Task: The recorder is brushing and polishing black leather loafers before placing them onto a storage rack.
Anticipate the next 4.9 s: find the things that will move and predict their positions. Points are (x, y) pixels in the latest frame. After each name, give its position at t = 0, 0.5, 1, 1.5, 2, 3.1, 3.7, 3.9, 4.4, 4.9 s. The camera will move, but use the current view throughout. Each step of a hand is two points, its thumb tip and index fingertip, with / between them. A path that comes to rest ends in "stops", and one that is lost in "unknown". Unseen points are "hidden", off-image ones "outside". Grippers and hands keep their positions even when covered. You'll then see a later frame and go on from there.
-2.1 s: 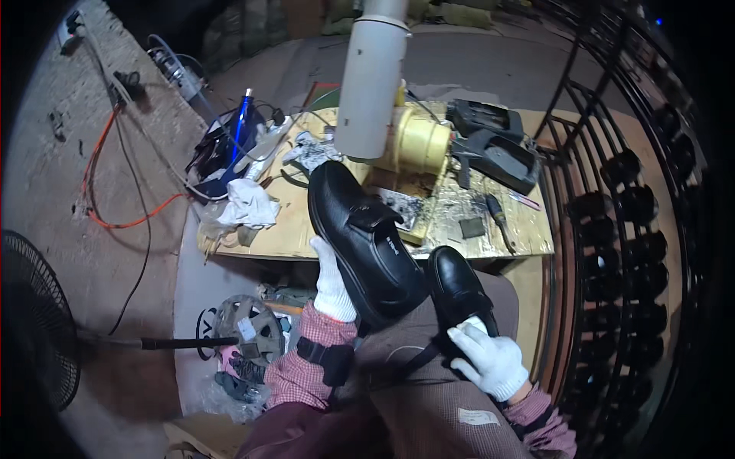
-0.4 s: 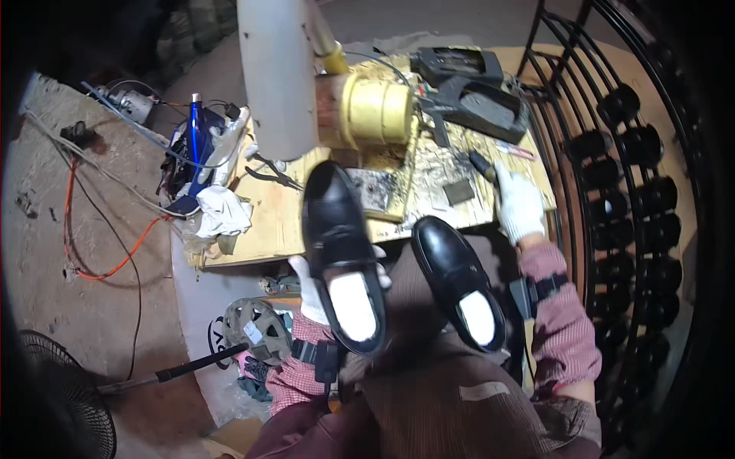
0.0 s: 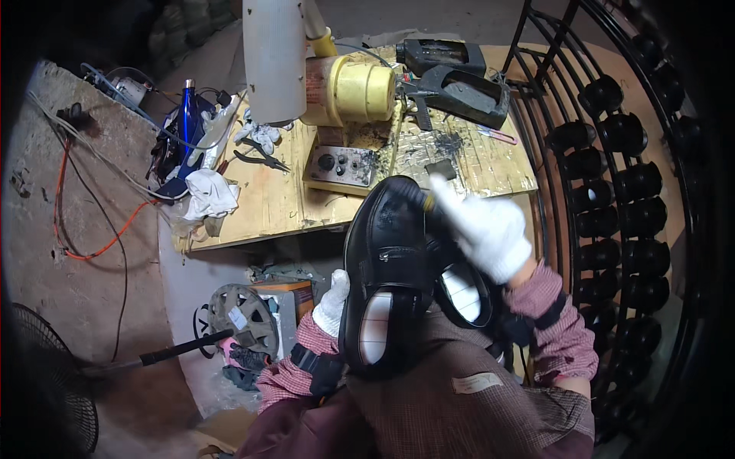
black leather loafer: (385, 273) (383, 273) (315, 219) (321, 232) (394, 273) (426, 243) (426, 237) (432, 229) stops
black leather loafer: (462, 287) (462, 287) (462, 287) (507, 253) (456, 225) (289, 222) (285, 190) (334, 229) (355, 265) (366, 265)
small black-bristled brush: (423, 201) (401, 232) (479, 154) (479, 154) (479, 154) (479, 154) (479, 154) (479, 154) (479, 154) (445, 187)
left hand: (334, 269)/(395, 261) (320, 271)/(383, 253) (269, 224)/(336, 202) (301, 224)/(345, 209) (371, 245)/(368, 231) (269, 224)/(318, 203) (279, 192)/(312, 173) (327, 241)/(369, 250) (339, 274)/(394, 291) (330, 269)/(390, 289)
right hand: (457, 224)/(433, 178) (454, 234)/(422, 198) (482, 214)/(494, 169) (507, 286)/(506, 267) (472, 264)/(476, 252) (410, 339)/(415, 310) (437, 317)/(430, 291) (465, 235)/(463, 197) (428, 294)/(397, 262) (458, 208)/(451, 171)

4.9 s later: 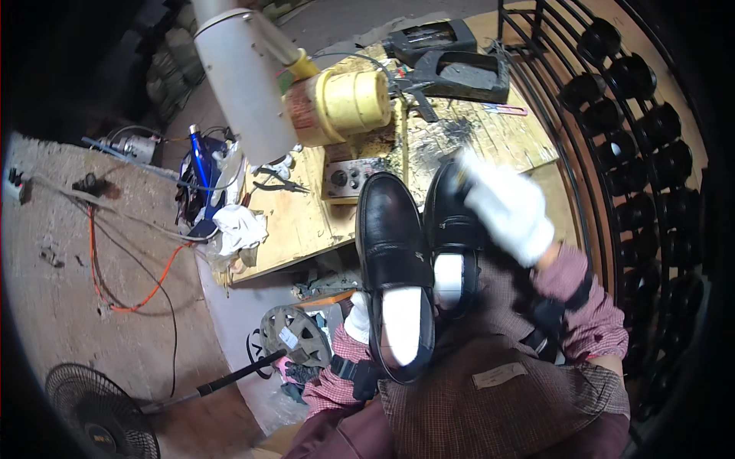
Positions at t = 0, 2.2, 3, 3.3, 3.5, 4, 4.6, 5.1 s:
black leather loafer: hidden hidden hidden (555, 260) (383, 261) (314, 201) (325, 234) (306, 208)
black leather loafer: hidden hidden hidden (583, 249) (474, 248) (467, 247) stops
small black-bristled brush: (459, 180) (494, 134) (494, 134) (494, 134) (494, 134) (494, 134) (496, 131) (546, 172)
left hand: (362, 282)/(425, 290) (486, 288)/(495, 240) (470, 259)/(479, 240) (433, 264)/(457, 233) (328, 261)/(375, 222) (272, 213)/(302, 183) (303, 238)/(340, 209) (285, 215)/(312, 186)

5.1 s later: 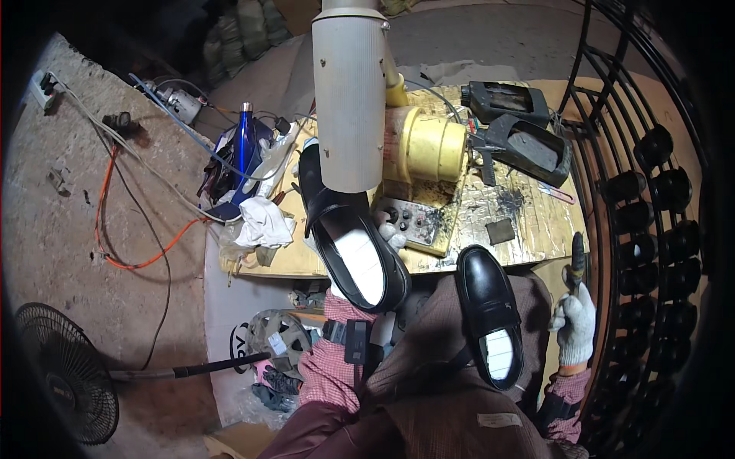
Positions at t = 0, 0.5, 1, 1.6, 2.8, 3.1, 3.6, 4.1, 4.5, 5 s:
black leather loafer: (350, 235) (438, 334) (426, 346) (375, 316) (373, 276) (374, 296) (346, 246) (351, 278) (468, 325) (475, 312)
black leather loafer: (489, 314) (489, 314) (489, 314) (489, 314) (489, 314) (489, 314) (489, 314) (506, 315) (529, 310) (410, 288)
small black-bristled brush: (577, 264) (479, 276) (511, 255) (403, 373) (421, 321) (447, 296) (528, 224) stops
left hand: (326, 234)/(363, 215) (375, 325)/(436, 315) (385, 332)/(445, 332) (372, 282)/(401, 291) (317, 257)/(351, 231) (325, 275)/(352, 253) (297, 234)/(329, 210) (315, 277)/(351, 247) (421, 304)/(437, 291) (347, 286)/(422, 266)
right hand: (570, 293)/(565, 274) (488, 304)/(498, 271) (516, 285)/(525, 266) (438, 371)/(435, 346) (453, 341)/(460, 301) (470, 306)/(480, 285) (529, 254)/(545, 222) (532, 345)/(532, 320) (543, 350)/(542, 332) (488, 331)/(489, 296)

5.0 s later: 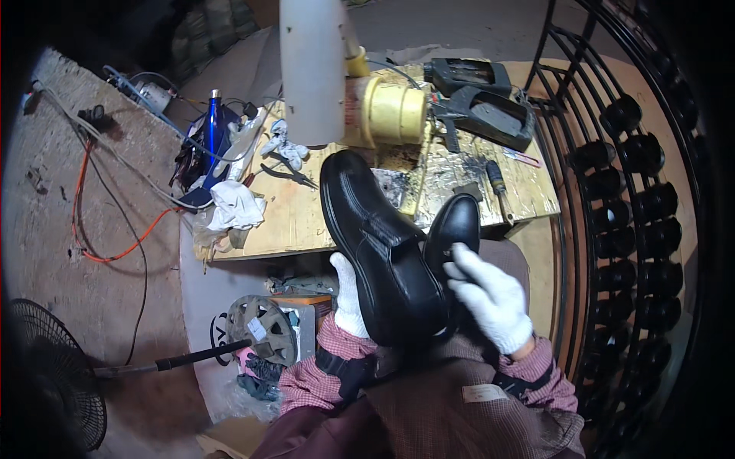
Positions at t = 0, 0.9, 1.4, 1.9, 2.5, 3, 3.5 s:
black leather loafer: (452, 235) (452, 235) (452, 235) (452, 235) (452, 235) (452, 235) (439, 248)
black leather loafer: (381, 250) (327, 219) (306, 188) (452, 303) (418, 291) (376, 265) (330, 227)
small black-bristled brush: (497, 186) (495, 182) (496, 179) (465, 215) (423, 266) (496, 160) (490, 179)
left hand: (319, 252)/(392, 228) (332, 232)/(363, 213) (306, 208)/(339, 189) (379, 313)/(420, 292) (387, 301)/(420, 294) (377, 279)/(407, 284) (320, 265)/(365, 246)
right hand: (465, 288)/(462, 254) (501, 208)/(508, 173) (505, 198)/(512, 173) (470, 258)/(477, 209) (468, 273)/(451, 235) (506, 194)/(504, 153) (464, 345)/(448, 323)

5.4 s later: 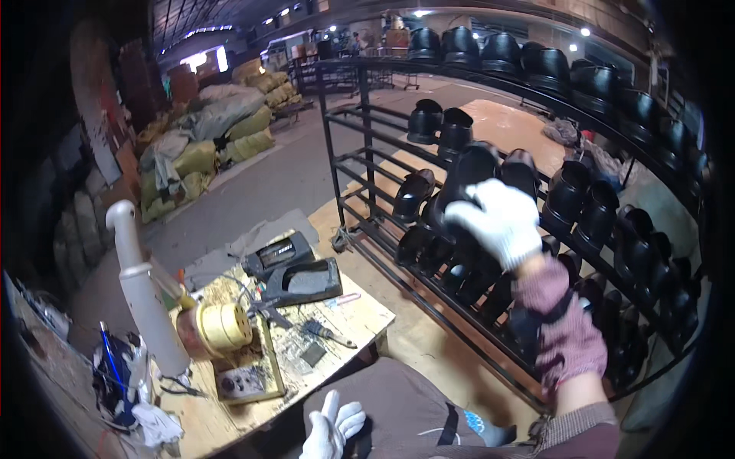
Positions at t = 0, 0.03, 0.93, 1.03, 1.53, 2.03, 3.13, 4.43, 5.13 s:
black leather loafer: (469, 184) (456, 202) (205, 405) (199, 403) (223, 424) (206, 410) (187, 401) (315, 413) (305, 415)
black leather loafer: (518, 178) (509, 189) (335, 393) (338, 393) (342, 392) (342, 391) (344, 394) (249, 419) (206, 418)
left hand: (311, 410)/(331, 394) (320, 408)/(339, 391) (184, 416)/(204, 393) (177, 413)/(193, 390) (202, 440)/(232, 405) (206, 416)/(211, 391) (163, 419)/(171, 393) (218, 432)/(249, 406) (182, 431)/(199, 404)
right hand: (453, 212)/(474, 198) (447, 241)/(467, 221) (376, 434)/(363, 414) (377, 431)/(364, 412) (377, 430)/(365, 413) (377, 431)/(366, 415) (379, 414)/(370, 388) (362, 438)/(341, 408) outside/(346, 443)

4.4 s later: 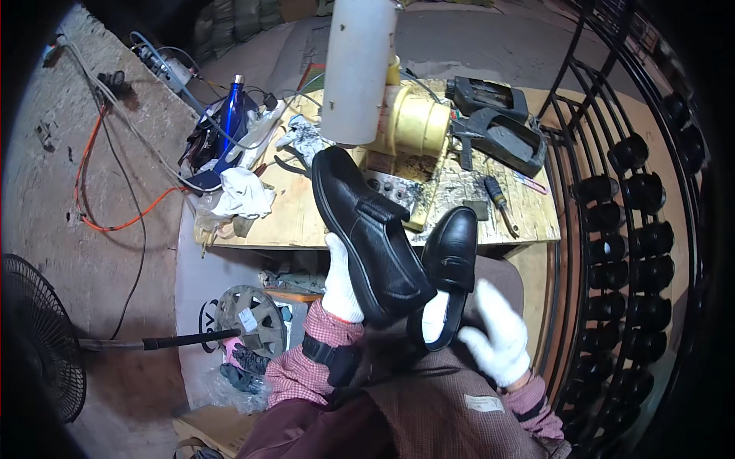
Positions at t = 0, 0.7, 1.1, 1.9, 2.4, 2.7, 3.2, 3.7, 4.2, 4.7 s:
black leather loafer: (446, 275) (445, 274) (446, 243) stops
black leather loafer: (370, 238) (318, 212) (342, 223) (396, 291) (416, 306) (412, 295) (427, 323) (418, 292) (404, 286) (341, 223)
small black-bristled brush: (497, 200) (497, 200) (497, 196) (421, 255) (459, 252) (487, 242) (464, 321) (465, 291) (440, 234) (491, 199)
left hand: (325, 234)/(377, 223) (278, 215)/(320, 192) (340, 220)/(374, 206) (359, 291)/(404, 291) (396, 299)/(432, 300) (391, 300)/(425, 287) (396, 356)/(435, 285) (372, 329)/(388, 262) (378, 270)/(394, 263) (301, 217)/(339, 198)
right hand: (461, 332)/(478, 289) (434, 361)/(435, 322) (498, 226)/(513, 192) (457, 275)/(452, 237) (475, 286)/(476, 243) (500, 269)/(506, 231) (482, 332)/(454, 289) (493, 291)/(473, 255) (452, 270)/(459, 232) (507, 246)/(513, 214)

